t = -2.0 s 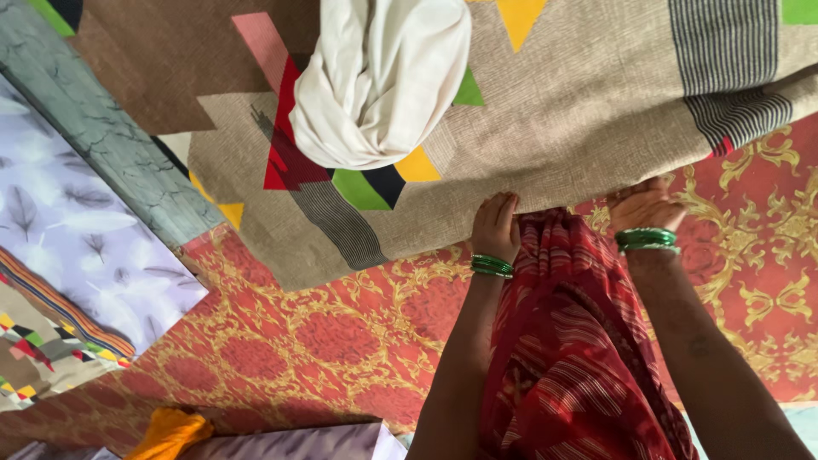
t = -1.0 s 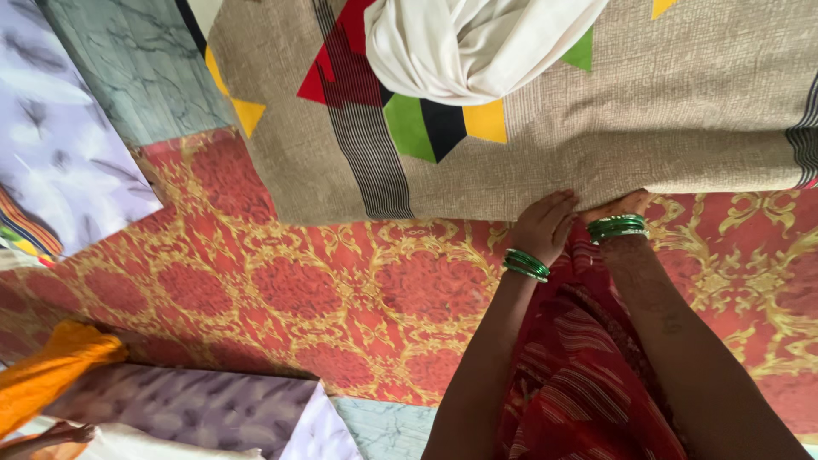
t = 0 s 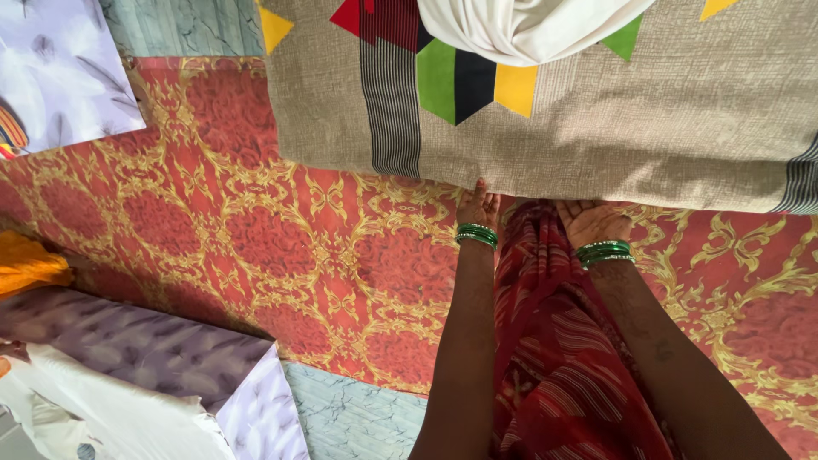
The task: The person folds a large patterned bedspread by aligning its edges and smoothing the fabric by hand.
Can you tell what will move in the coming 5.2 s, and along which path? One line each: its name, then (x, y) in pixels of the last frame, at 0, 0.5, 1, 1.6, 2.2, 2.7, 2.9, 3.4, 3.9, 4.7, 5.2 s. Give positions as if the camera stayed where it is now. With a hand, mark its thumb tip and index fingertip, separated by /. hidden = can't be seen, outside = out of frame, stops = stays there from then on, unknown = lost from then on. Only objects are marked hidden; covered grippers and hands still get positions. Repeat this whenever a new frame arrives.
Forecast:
beige and brown geometric patterned bedspread: (550, 102) (546, 109) (527, 109) (500, 105) (484, 106) (485, 106) (481, 104) (485, 107) (488, 101) (567, 97) (608, 77)
left hand: (482, 182)/(474, 194) (460, 174)/(461, 179) (451, 186)/(452, 182) (439, 177)/(429, 193) (426, 182)/(419, 187) (383, 174)/(386, 179) (378, 177)/(381, 179) (363, 174)/(369, 180) (478, 179)/(449, 155) (511, 205)/(477, 154) (607, 198)/(583, 151)
right hand: (631, 206)/(589, 186) (617, 210)/(582, 198) (536, 198)/(515, 190) (534, 203)/(520, 192) (494, 195)/(476, 183) (498, 192)/(484, 184) (502, 190)/(488, 181) (540, 178)/(532, 165) (536, 190)/(539, 167) (619, 215)/(650, 181) (693, 241)/(742, 193)

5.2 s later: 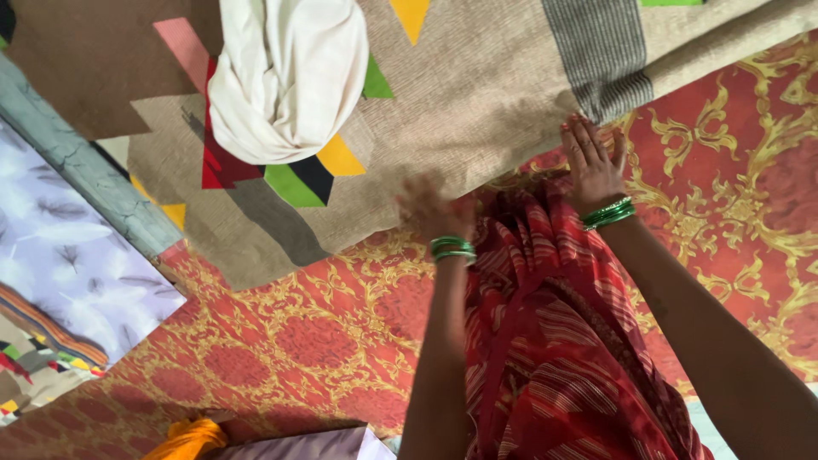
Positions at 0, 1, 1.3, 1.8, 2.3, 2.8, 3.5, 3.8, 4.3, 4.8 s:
beige and brown geometric patterned bedspread: (396, 109) (396, 64) (390, 67) (402, 53) (403, 34) (407, 4) outside outside outside outside
left hand: (470, 191)/(418, 170) (552, 163)/(502, 123) (548, 165)/(499, 124) (549, 170)/(499, 127) (554, 166)/(499, 124) (546, 175)/(501, 125) (642, 162)/(646, 102) (698, 111)/(685, 50) (703, 92)/(736, 16) (717, 95)/(744, 7)
right hand: (569, 183)/(569, 126) (674, 134)/(689, 58) (662, 129)/(682, 57) (699, 108)/(724, 30) (709, 136)/(759, 62) (780, 61)/outside outside outside outside (790, 72)/outside

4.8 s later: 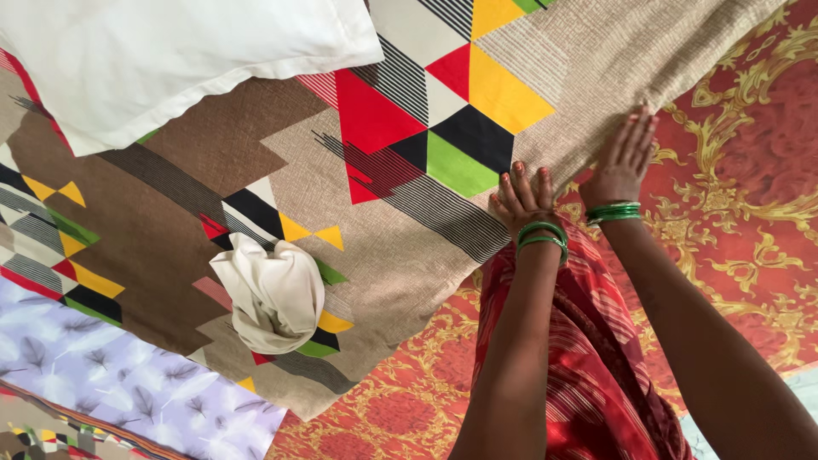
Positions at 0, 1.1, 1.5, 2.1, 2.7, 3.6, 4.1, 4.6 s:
beige and brown geometric patterned bedspread: (351, 179) (371, 169) (387, 160) (388, 159) (387, 160) (396, 131) (434, 83) (429, 70)
left hand: (555, 222)/(540, 165) (568, 207)/(535, 162) (567, 218)/(531, 164) (565, 221)/(531, 166) (565, 218)/(530, 168) (564, 221)/(530, 171) (610, 171)/(581, 129) (668, 101)/(685, 27)
right hand: (611, 176)/(636, 117) (677, 126)/(686, 98) (657, 117)/(671, 35) (672, 99)/(718, 24) (655, 103)/(671, 14) (706, 68)/(795, 1) (738, 63)/outside (719, 92)/(785, 13)

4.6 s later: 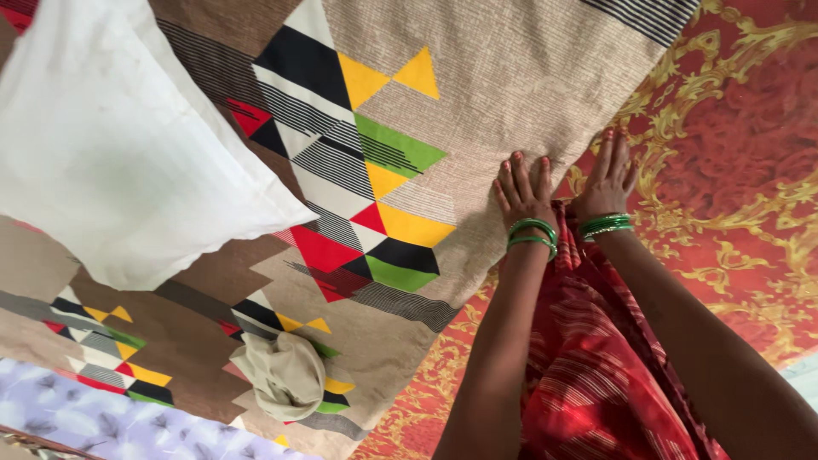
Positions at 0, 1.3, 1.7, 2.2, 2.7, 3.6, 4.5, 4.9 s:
beige and brown geometric patterned bedspread: (358, 211) (349, 195) (347, 178) (342, 187) (344, 199) (387, 194) (407, 161) (410, 149)
left hand: (543, 207)/(540, 156) (550, 205)/(540, 154) (561, 207)/(539, 153) (558, 211)/(538, 154) (557, 210)/(535, 155) (556, 202)/(524, 156) (640, 57)/(554, 48) (639, 59)/(555, 45)
right hand: (586, 190)/(614, 134) (620, 124)/(663, 83) (604, 106)/(643, 34) (614, 120)/(645, 57) (630, 57)/outside (691, 91)/(667, 26) (685, 9)/outside outside

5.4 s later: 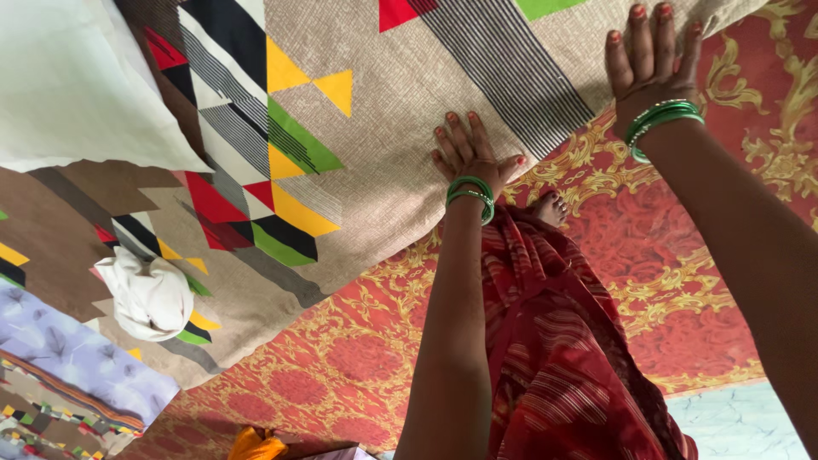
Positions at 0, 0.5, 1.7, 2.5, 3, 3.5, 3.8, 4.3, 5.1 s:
beige and brown geometric patterned bedspread: (313, 147) (314, 120) (321, 38) (364, 87) (322, 65) (331, 63) (338, 63) (339, 45) (321, 72)
left hand: (524, 157)/(469, 111) (521, 161)/(466, 115) (518, 168)/(461, 121) (516, 161)/(461, 117) (513, 164)/(458, 118) (602, 110)/(606, 54) (614, 96)/(616, 42) (588, 44)/(575, 46) (554, 37)/(554, 52)
right hand: (617, 89)/(616, 25) (618, 95)/(610, 34) (616, 95)/(604, 42) (625, 96)/(598, 41) (651, 152)/(660, 84) (600, 137)/(629, 88) (618, 143)/(637, 85) (617, 136)/(617, 86) (651, 79)/(617, 72)

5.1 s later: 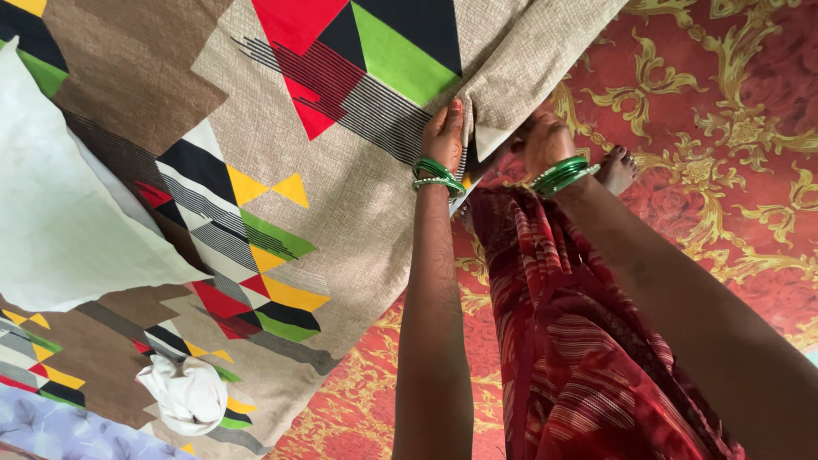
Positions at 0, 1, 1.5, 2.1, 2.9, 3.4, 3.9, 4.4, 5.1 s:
left hand: (456, 101)/(465, 110) (488, 144)/(471, 95) (481, 148)/(464, 107) (461, 150)/(451, 120) (446, 151)/(434, 121) (450, 152)/(441, 122) (463, 153)/(457, 123) (502, 164)/(484, 129) (475, 191)/(446, 169)
right hand: (558, 107)/(533, 106) (554, 182)/(548, 141) (539, 186)/(524, 150) (503, 90)/(504, 69) (521, 103)/(511, 106) (523, 85)/(505, 88) (543, 77)/(492, 87) (595, 13)/(559, 25) (635, 61)/(594, 55)

